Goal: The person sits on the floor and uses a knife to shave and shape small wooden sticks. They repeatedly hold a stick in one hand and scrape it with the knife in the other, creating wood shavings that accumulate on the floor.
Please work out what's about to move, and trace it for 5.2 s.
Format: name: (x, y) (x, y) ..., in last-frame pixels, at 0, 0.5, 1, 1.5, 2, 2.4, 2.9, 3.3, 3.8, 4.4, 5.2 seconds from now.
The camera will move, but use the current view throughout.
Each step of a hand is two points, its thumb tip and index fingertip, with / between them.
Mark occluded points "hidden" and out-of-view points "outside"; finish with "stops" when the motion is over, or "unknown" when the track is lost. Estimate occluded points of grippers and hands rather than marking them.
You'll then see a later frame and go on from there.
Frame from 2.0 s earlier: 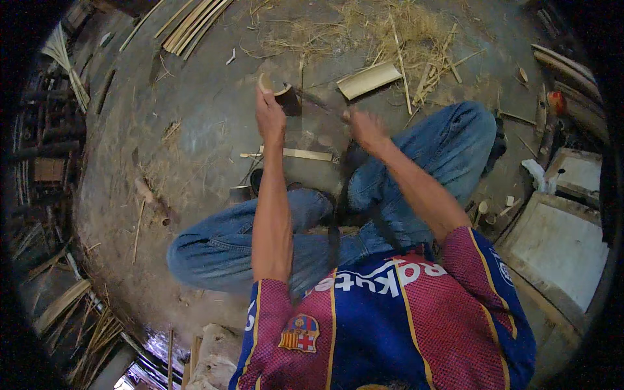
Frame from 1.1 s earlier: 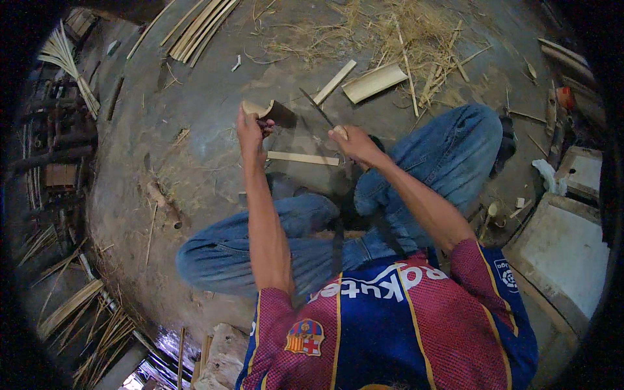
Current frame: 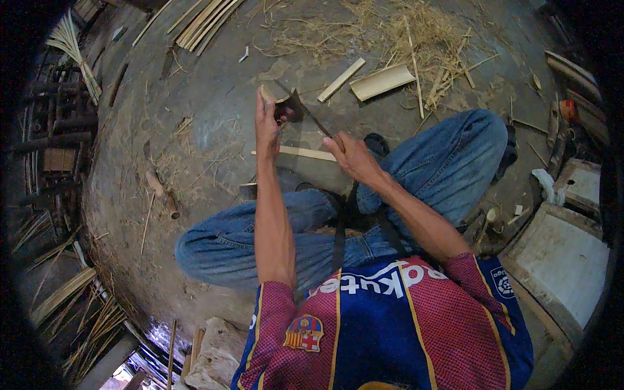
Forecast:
large knife with wooden handle: (310, 115) (304, 113) (307, 82) (331, 109) (321, 126) (337, 105) (309, 108) (302, 113) (314, 71) (303, 105) (334, 123)
curved split bamboo piece: (283, 102) (283, 101) (284, 92) (276, 100) (283, 110) (285, 113) (282, 109) (282, 110) (281, 111) (285, 108) (274, 113)
left hand: (273, 99)/(266, 87) (270, 97)/(264, 87) (273, 74)/(266, 69) (261, 92)/(257, 80) (271, 105)/(262, 91) (273, 102)/(269, 105) (270, 101)/(266, 99) (270, 102)/(252, 93) (271, 103)/(248, 97) (273, 97)/(252, 92) (262, 103)/(253, 104)
right hand: (327, 142)/(339, 148) (324, 135)/(338, 137) (341, 110)/(343, 102) (344, 136)/(352, 127) (338, 145)/(350, 143) (336, 124)/(348, 127) (327, 137)/(339, 137) (321, 138)/(334, 146) (324, 127)/(331, 132) (337, 133)/(342, 124) (340, 142)/(356, 139)

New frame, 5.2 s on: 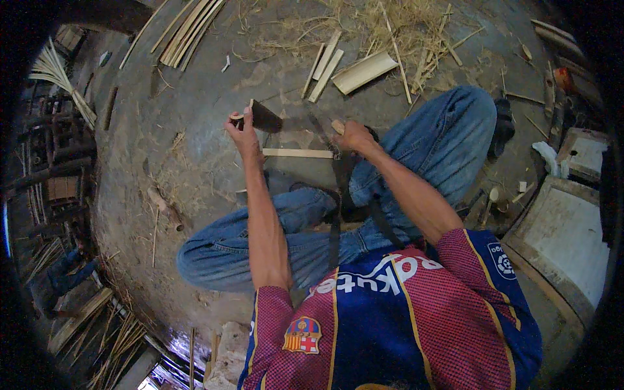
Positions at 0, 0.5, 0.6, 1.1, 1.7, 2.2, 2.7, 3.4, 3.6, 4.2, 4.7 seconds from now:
large knife with wooden handle: (322, 119) (276, 107) (274, 108) (273, 112) (271, 107) (271, 111) (270, 109) (309, 98) (301, 117) (280, 96) (276, 106)
curved split bamboo piece: (259, 117) (262, 115) (261, 114) (263, 116) (261, 115) (261, 114) (263, 115) (259, 116) (260, 117) (270, 109) (271, 111)
left hand: (246, 109)/(239, 111) (248, 112)/(246, 111) (248, 110)/(246, 109) (246, 110)/(247, 111) (238, 112)/(244, 109) (240, 112)/(243, 108) (245, 115)/(229, 115) (236, 111)/(237, 111) (240, 111)/(241, 112) (249, 108)/(257, 107) (253, 108)/(256, 107)
right hand: (329, 138)/(345, 133) (301, 130)/(314, 135) (299, 132)/(314, 136) (299, 133)/(313, 137) (297, 132)/(311, 136) (297, 131)/(311, 134) (294, 132)/(310, 132) (326, 109)/(342, 108) (311, 134)/(327, 136) (304, 124)/(318, 128) (302, 130)/(318, 130)

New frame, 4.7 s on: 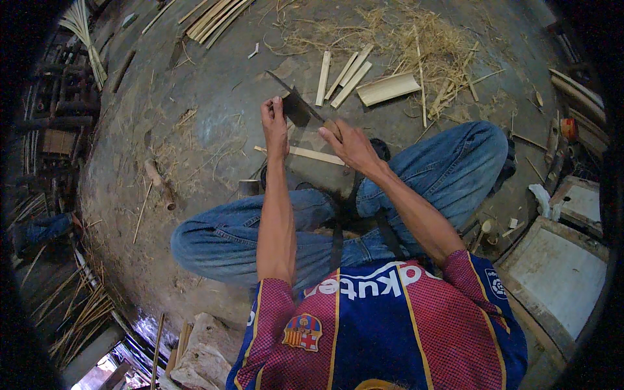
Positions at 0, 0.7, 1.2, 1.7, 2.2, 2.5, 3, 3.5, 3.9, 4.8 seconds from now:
large knife with wooden handle: (302, 102) (302, 103) (304, 105) (304, 103) (302, 90) (315, 96) (333, 105) (295, 99) (291, 104) (277, 87)
curved split bamboo piece: (293, 106) (295, 106) (296, 106) (293, 106) (293, 106) (291, 105) (292, 108) (292, 110) (292, 111) (267, 88)
left hand: (276, 100)/(279, 100) (273, 100)/(280, 101) (276, 99)/(282, 101) (274, 101)/(272, 102) (274, 100)/(272, 103) (272, 103)/(267, 106) (269, 102)/(271, 101) (271, 104)/(271, 104) (273, 103)/(273, 104) (223, 131)/(231, 131)
right hand: (324, 131)/(337, 135) (321, 132)/(334, 132) (326, 134)/(343, 128) (325, 132)/(338, 132) (322, 127)/(333, 125) (323, 127)/(338, 125) (343, 130)/(349, 136) (316, 133)/(330, 137) (311, 135)/(325, 138) (303, 129)/(320, 129)

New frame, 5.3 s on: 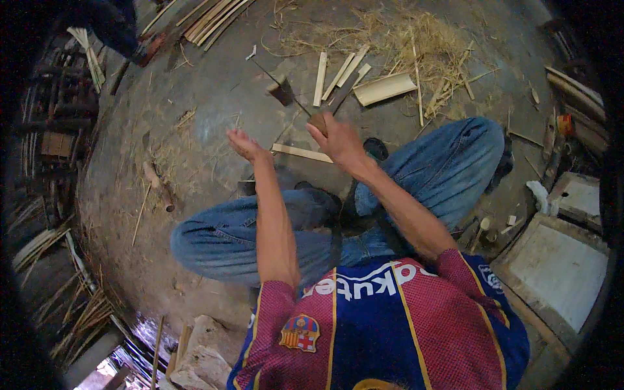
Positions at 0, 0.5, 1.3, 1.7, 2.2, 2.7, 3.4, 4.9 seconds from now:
large knife with wooden handle: (291, 96) (329, 102) (361, 106) (389, 66) (347, 92) (344, 100) (366, 86) (395, 87)
flat bamboo slat: (305, 153) (305, 153) (305, 153) (305, 153) (305, 153) (305, 153) (307, 154) (343, 157)
left hand: (231, 132)/(235, 129) (284, 130)/(278, 133) (304, 116)/(295, 109) (297, 145)/(298, 146) (272, 148)/(273, 148) (274, 147)/(276, 148) (300, 150)/(290, 156) (298, 157)/(292, 144)
right hand: (310, 131)/(322, 127) (339, 108)/(347, 108) (354, 120)/(346, 132) (361, 94)/(371, 90) (336, 130)/(340, 116) (330, 134)/(340, 125) (345, 118)/(350, 119) (372, 94)/(391, 97)

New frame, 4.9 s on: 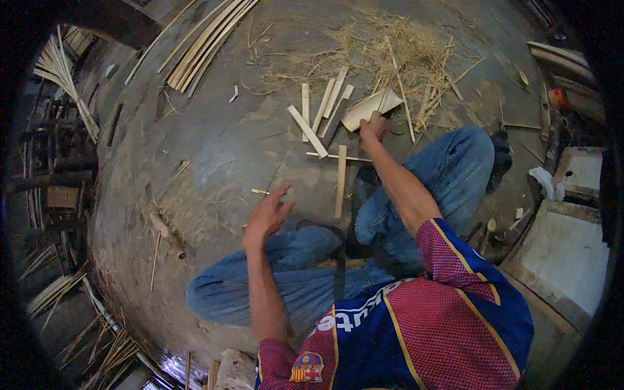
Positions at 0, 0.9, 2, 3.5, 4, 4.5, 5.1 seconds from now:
large knife with wooden handle: (380, 105) (284, 152) (287, 143) (262, 155) (266, 156) (252, 118) (265, 146)
curved split bamboo piece: (371, 108) (273, 217) (273, 187) (254, 199) (259, 195) stops
left hand: (292, 201)/(286, 188) (214, 179)/(219, 166) (253, 162)/(254, 160) (244, 170)/(245, 170) (246, 169)/(244, 172) stops
right hand: (359, 117)/(379, 115) (298, 185)/(300, 181) (304, 169)/(313, 167) (287, 181)/(300, 175) (287, 176)/(304, 170) (276, 173)/(293, 166) (307, 160)/(309, 151)

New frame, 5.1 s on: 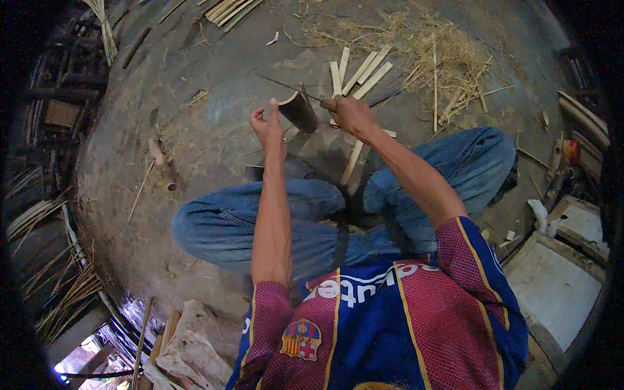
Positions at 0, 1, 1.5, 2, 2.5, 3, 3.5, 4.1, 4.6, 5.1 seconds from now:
large knife with wooden handle: (296, 91) (309, 111) (313, 121) (337, 92) (332, 94) (288, 88) (289, 53) (320, 120) (304, 86) (300, 86)
curved split bamboo piece: (296, 111) (302, 120) (300, 120) (309, 119) (294, 106) (294, 108) (291, 107) (289, 112) (305, 107) (307, 105)
left hand: (274, 101)/(264, 108) (276, 108)/(263, 115) (276, 109)/(262, 110) (282, 105)/(284, 108) (266, 103)/(276, 99) (267, 102)/(275, 95) (269, 103)/(254, 103) (262, 104)/(265, 101) (283, 98)/(289, 100) (288, 98)/(293, 98)
right hand: (334, 116)/(338, 109) (343, 125)/(345, 119) (341, 139)/(343, 135) (350, 122)/(351, 116) (335, 121)/(346, 120) (310, 117)/(325, 119) (300, 105)/(315, 105) (342, 132)/(353, 128) (321, 116)/(332, 118) (315, 118)/(329, 118)

